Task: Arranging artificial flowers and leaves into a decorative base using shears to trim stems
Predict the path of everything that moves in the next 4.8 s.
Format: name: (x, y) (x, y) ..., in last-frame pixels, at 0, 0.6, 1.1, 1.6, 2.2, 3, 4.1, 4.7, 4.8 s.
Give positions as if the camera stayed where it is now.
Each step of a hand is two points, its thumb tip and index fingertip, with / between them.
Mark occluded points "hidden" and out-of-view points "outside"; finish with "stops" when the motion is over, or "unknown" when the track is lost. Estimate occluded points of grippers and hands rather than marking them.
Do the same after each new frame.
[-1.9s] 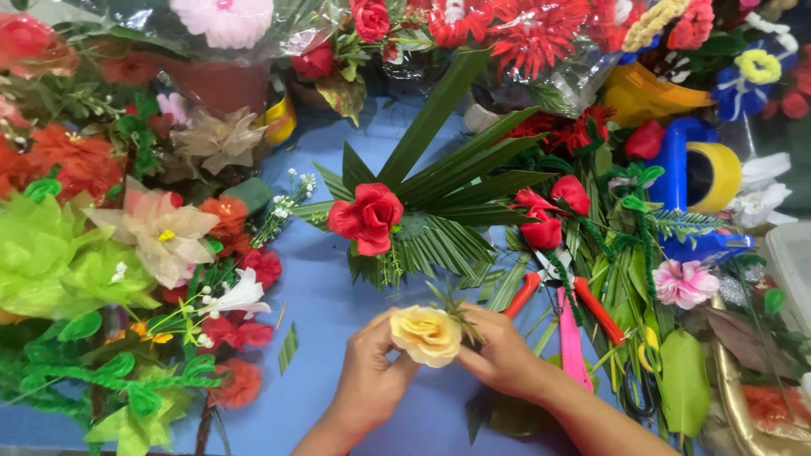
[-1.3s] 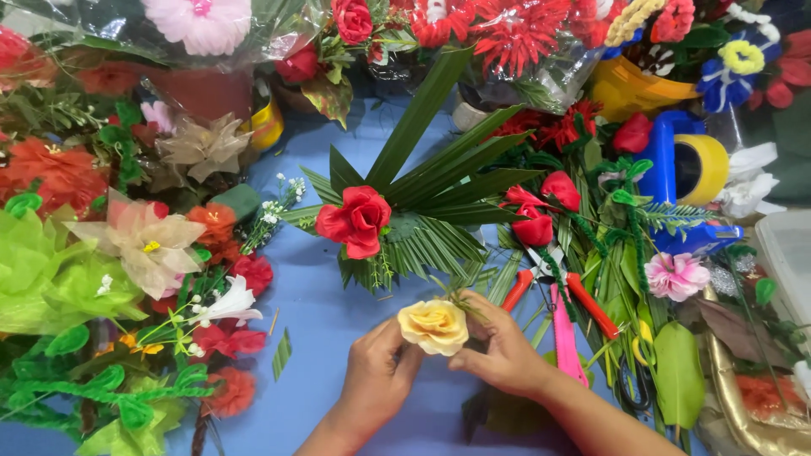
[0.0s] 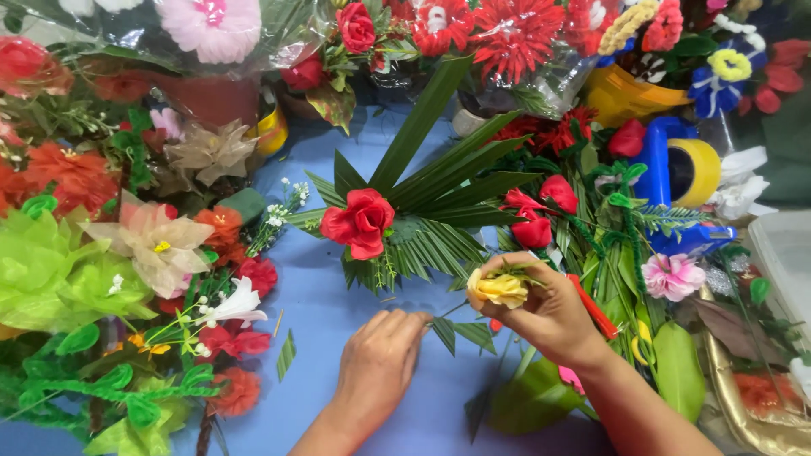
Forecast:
yellow artificial rose: (498, 289) (506, 230) (454, 196) (450, 194) (447, 191) (441, 197) (434, 206) (429, 203) (427, 202)
left hand: (427, 331)/(427, 323) (364, 300)/(363, 280) (315, 251)/(317, 236) (335, 252)/(343, 243) (345, 255)/(355, 250) (352, 253)/(363, 262) stops
right hand: (484, 310)/(487, 274) (491, 250)/(497, 216) (444, 211)/(452, 176) (441, 208)/(447, 175) (439, 204)/(441, 173) (433, 208)/(433, 182) (436, 233)/(442, 169) (432, 201)/(428, 181) (431, 199)/(428, 181)

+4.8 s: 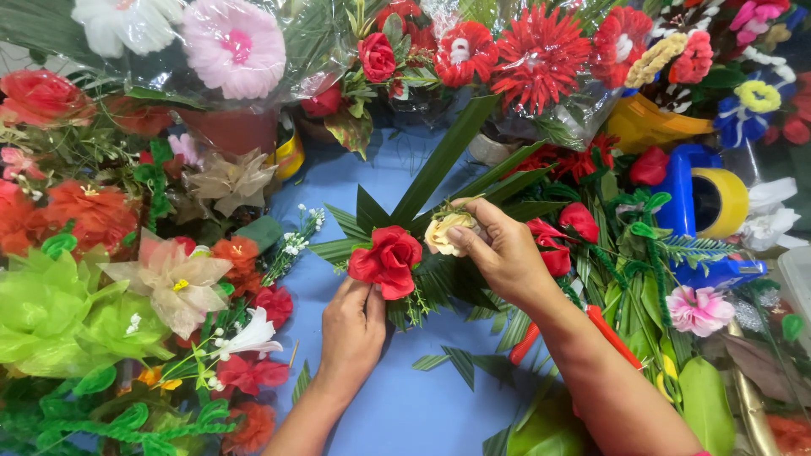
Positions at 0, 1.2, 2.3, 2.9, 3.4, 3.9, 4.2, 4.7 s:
yellow artificial rose: (449, 233) (458, 237) (451, 239) (454, 236) (454, 237) (453, 237) (455, 233) (484, 223)
left hand: (374, 287)/(384, 290) (380, 288)/(385, 277) (383, 288)/(385, 270) (387, 291)/(389, 278) (396, 302)/(397, 283) (408, 300)/(413, 279) (410, 300)/(414, 276) (408, 300)/(413, 283)
right hand: (453, 232)/(449, 212) (492, 262)/(503, 241) (442, 250)/(440, 204) (450, 248)/(446, 207) (445, 247)/(446, 207) (446, 248)/(446, 210) (447, 241)/(452, 208) (468, 232)/(477, 196)

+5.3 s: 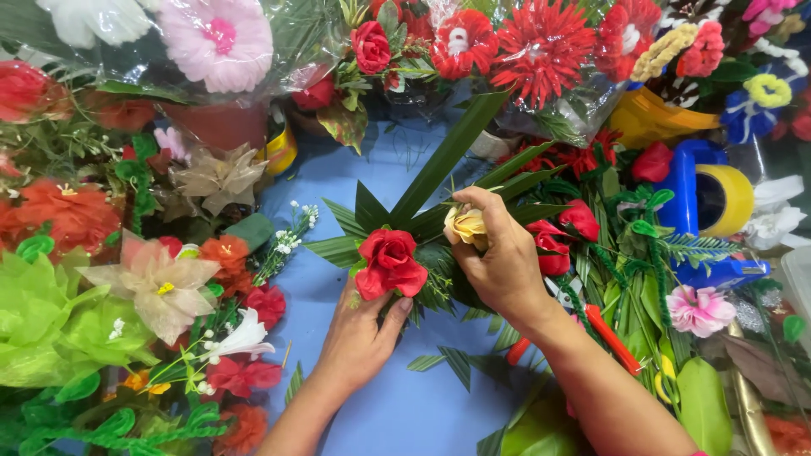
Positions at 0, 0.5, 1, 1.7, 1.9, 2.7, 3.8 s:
yellow artificial rose: (466, 225) (446, 234) (435, 239) (451, 241) (444, 236) (441, 230) (445, 237)
right hand: (450, 231)/(459, 200) (440, 242)/(442, 209) (442, 248)/(427, 204) (463, 273)/(468, 217) (453, 253)/(450, 211) (447, 245)/(445, 217) (466, 266)/(462, 199)

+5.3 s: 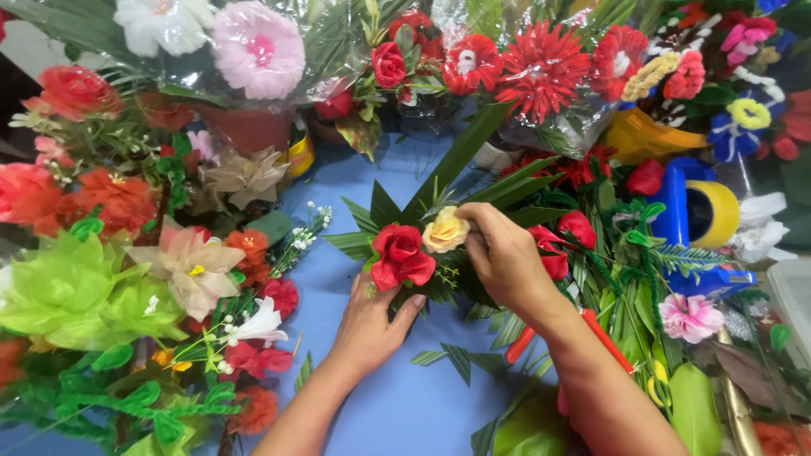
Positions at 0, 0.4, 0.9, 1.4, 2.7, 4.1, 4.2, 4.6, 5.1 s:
bunch of green, beige and orange mesh flowers: (91, 294) (91, 294) (91, 294) (91, 294) (130, 305) (279, 331) (277, 331) (256, 322) (243, 319)
left hand: (425, 297)/(413, 270) (422, 297)/(411, 269) (424, 303)/(413, 272) (364, 341)/(345, 302) (187, 353)/(32, 300) (268, 387)/(245, 338) (274, 388)/(244, 338) (257, 381)/(225, 328) (187, 278)/(193, 258)
right hand: (466, 236)/(455, 217) (456, 240)/(447, 224) (444, 244)/(433, 218) (471, 254)/(462, 225) (465, 273)/(451, 248) (467, 271)/(453, 246) stops

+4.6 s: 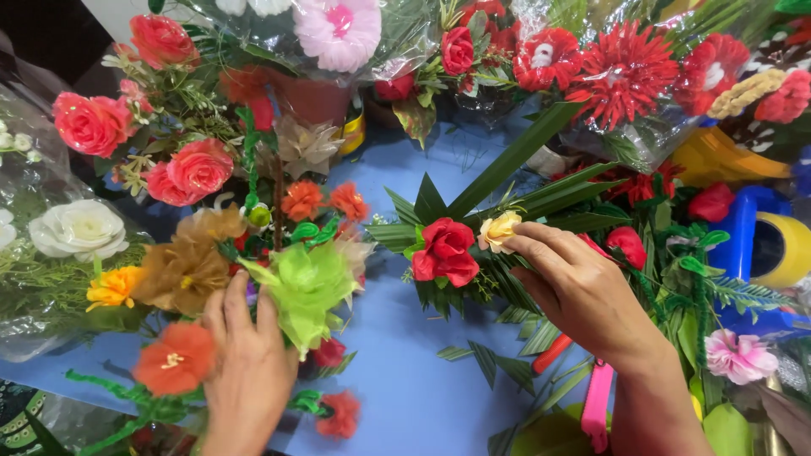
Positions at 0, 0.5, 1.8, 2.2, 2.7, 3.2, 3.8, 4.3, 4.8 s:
white flower bud with green stem: hidden hidden (267, 211) (446, 361) (540, 303) (586, 265) (568, 260) (561, 257) (556, 256)
bunch of green, beige and orange mesh flowers: (298, 291) (274, 277) stops
left hand: (286, 349)/(265, 293) (238, 239)/(245, 221) (176, 220)/(188, 215) (377, 319)/(394, 326) (361, 318)/(381, 310) (333, 279)/(349, 268) (494, 369)/(503, 319) (512, 362)/(519, 292) (518, 352)/(506, 276)
right hand: (515, 271)/(507, 242) (516, 268)/(507, 243) (524, 269)/(519, 242) (453, 388)/(454, 313) (534, 320)/(528, 283) (580, 279)/(576, 252) (561, 269)/(561, 247) (553, 262)/(554, 246) (550, 264)/(549, 245)

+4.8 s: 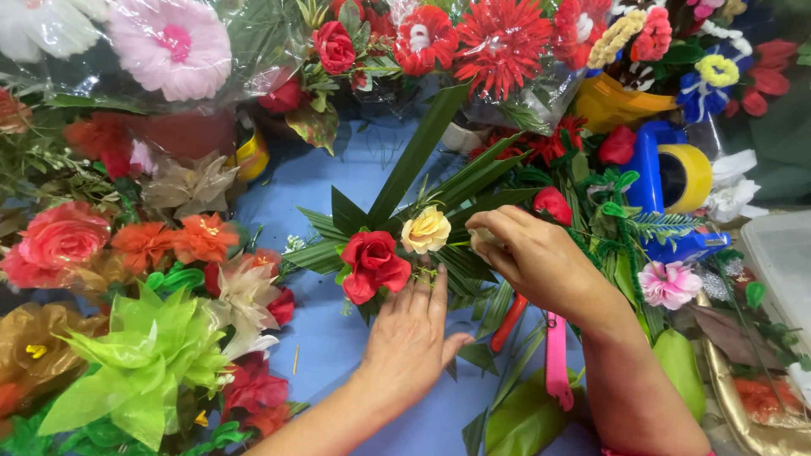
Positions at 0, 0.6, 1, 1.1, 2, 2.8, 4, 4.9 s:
left hand: (472, 337)/(441, 266) (466, 329)/(436, 259) (466, 326)/(435, 257) (466, 324)/(436, 257) (468, 322)/(436, 252) (467, 320)/(435, 253) (466, 319)/(436, 254) (465, 318)/(435, 283)
right hand: (476, 247)/(471, 228) (477, 250)/(467, 234) (478, 250)/(468, 237) (477, 250)/(467, 237) (478, 246)/(476, 246) (477, 237)/(480, 250) (465, 235)/(478, 245) (463, 239)/(472, 249)

